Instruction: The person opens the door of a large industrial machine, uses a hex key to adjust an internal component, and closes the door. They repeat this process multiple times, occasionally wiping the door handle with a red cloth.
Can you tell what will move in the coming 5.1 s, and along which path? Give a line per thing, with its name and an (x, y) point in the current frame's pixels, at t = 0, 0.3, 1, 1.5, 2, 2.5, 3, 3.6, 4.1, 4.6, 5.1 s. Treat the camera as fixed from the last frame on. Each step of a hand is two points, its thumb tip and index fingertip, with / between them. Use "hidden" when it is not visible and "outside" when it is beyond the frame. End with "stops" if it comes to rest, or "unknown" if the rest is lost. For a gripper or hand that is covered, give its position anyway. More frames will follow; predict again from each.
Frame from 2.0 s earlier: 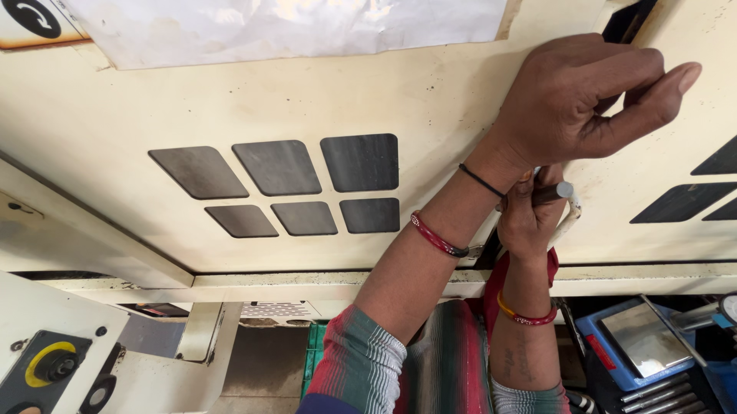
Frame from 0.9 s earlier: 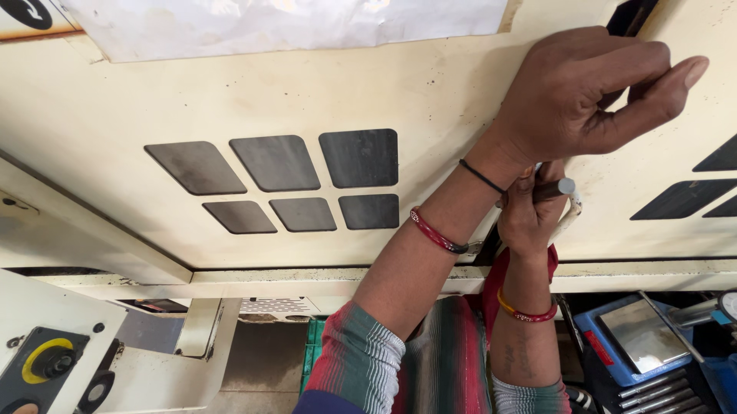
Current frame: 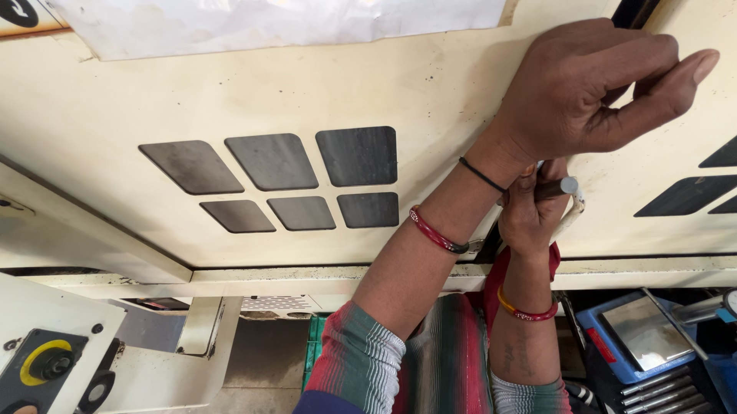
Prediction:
left hand: (728, 73)/(664, 98) (729, 74)/(668, 96) (728, 73)/(666, 96) (719, 61)/(639, 98) (710, 66)/(638, 96) (699, 82)/(639, 100) (699, 77)/(644, 98) (709, 66)/(629, 97) (707, 74)/(635, 101) (705, 68)/(634, 100) (707, 64)/(632, 99)

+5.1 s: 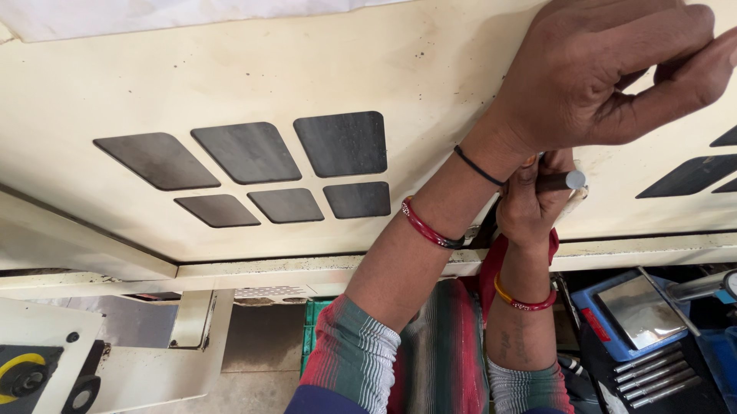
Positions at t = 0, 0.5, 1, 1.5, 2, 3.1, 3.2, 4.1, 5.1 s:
cream sliding machine door with six windows: (342, 144) (342, 144) (342, 144) (342, 144) (342, 144) (291, 169) (266, 173) outside outside
steel rod: (560, 182) (558, 181) (560, 182) (562, 181) (561, 171) (482, 178) (465, 181) (329, 135) hidden
steel rod: hidden hidden hidden hidden hidden hidden hidden (49, 46) outside
left hand: outside/(661, 78) outside/(653, 80) outside/(655, 78) outside/(662, 76) outside/(691, 77) (633, 59)/(551, 109) (586, 61)/(513, 116) outside/(9, 131) outside
right hand: (527, 158)/(527, 127) (527, 156)/(533, 121) (528, 158)/(524, 133) (530, 153)/(533, 124) (532, 145)/(537, 111) (450, 162)/(442, 157) (430, 167)/(420, 173) (332, 132)/(356, 113) (331, 71)/(346, 72)

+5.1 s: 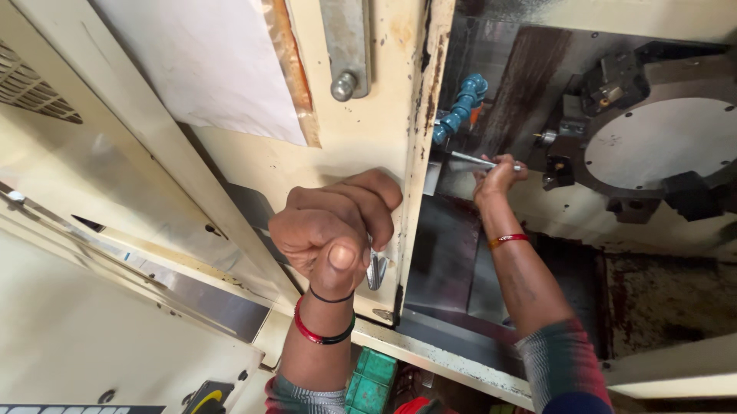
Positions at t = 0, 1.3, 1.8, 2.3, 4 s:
cream sliding machine door with six windows: (253, 213) (249, 219) (254, 215) (248, 222) (394, 253)
steel rod: (481, 161) (444, 216) (477, 225) (502, 290) outside
left hand: (338, 252)/(347, 258) (332, 259)/(347, 269) (344, 260)/(350, 271) (337, 257)/(344, 266) (684, 327)/(651, 293)
right hand: (502, 157)/(515, 160) (444, 177)/(467, 161) (455, 185)/(477, 164) (455, 194)/(465, 173) outside

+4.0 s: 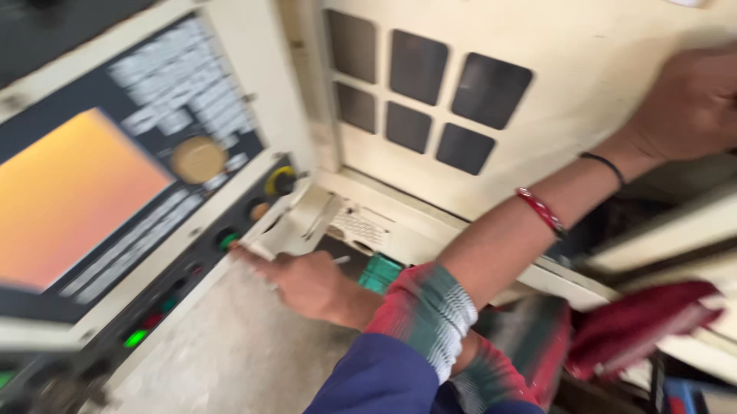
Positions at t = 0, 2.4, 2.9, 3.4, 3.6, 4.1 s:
cream sliding machine door with six windows: (492, 91) (606, 115) stops
steel rod: (336, 261) outside outside stops
right hand: (282, 281)/(234, 246) outside outside outside outside outside

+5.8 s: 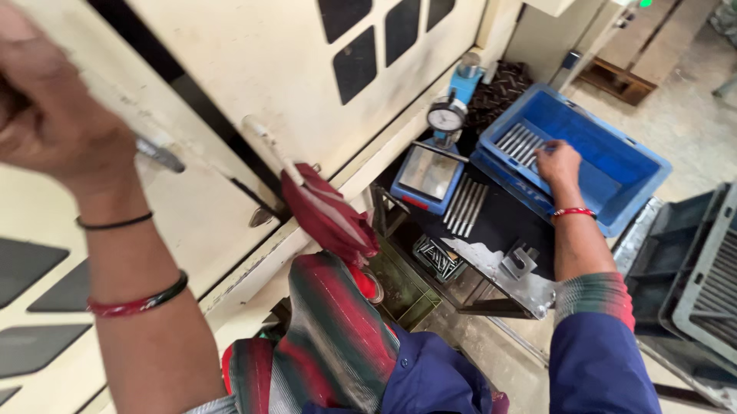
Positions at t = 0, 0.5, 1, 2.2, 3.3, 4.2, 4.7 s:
red cloth: (327, 215) (327, 215) (337, 230) (327, 244) (323, 233) (323, 238) (328, 236)
left hand: (34, 54)/(85, 101) outside/(34, 126) (313, 300)/(283, 269) (298, 306)/(288, 276) (331, 263)/(324, 245) (316, 286)/(346, 262) (354, 269)/(351, 260)
right hand: (535, 147)/(549, 143) (359, 242)/(381, 211) (353, 235)/(334, 237) (342, 250)/(321, 250) (298, 345)/(300, 290) (349, 243)/(333, 242) (346, 278)/(342, 261)

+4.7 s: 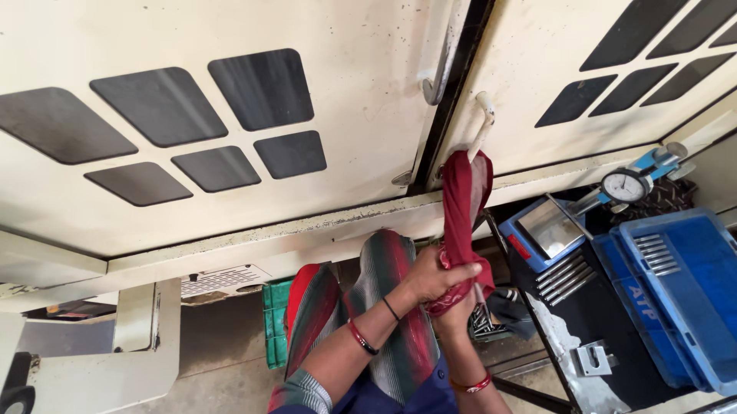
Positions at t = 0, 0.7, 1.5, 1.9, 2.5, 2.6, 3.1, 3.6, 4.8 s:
red cloth: (463, 230) (452, 217) (450, 229) (470, 216) (476, 220) (482, 227) (464, 210) stops
steel rod: hidden hidden hidden hidden (584, 293) (584, 293) (565, 294) (545, 215) (447, 102)
left hand: (477, 270)/(471, 262) (431, 234)/(439, 240) (440, 236)/(433, 215) (475, 268)/(464, 265) (468, 282)/(464, 273) (478, 310)/(471, 293) (489, 376)/(484, 362) (488, 203)/(478, 186) outside/(468, 19)
right hand: (447, 274)/(448, 258) (394, 299)/(426, 261) (434, 256)/(440, 240) (446, 295)/(443, 284) (565, 284)/(593, 296) (559, 288)/(590, 302) (561, 287)/(564, 295) (525, 196)/(509, 214) (423, 85)/(418, 87)

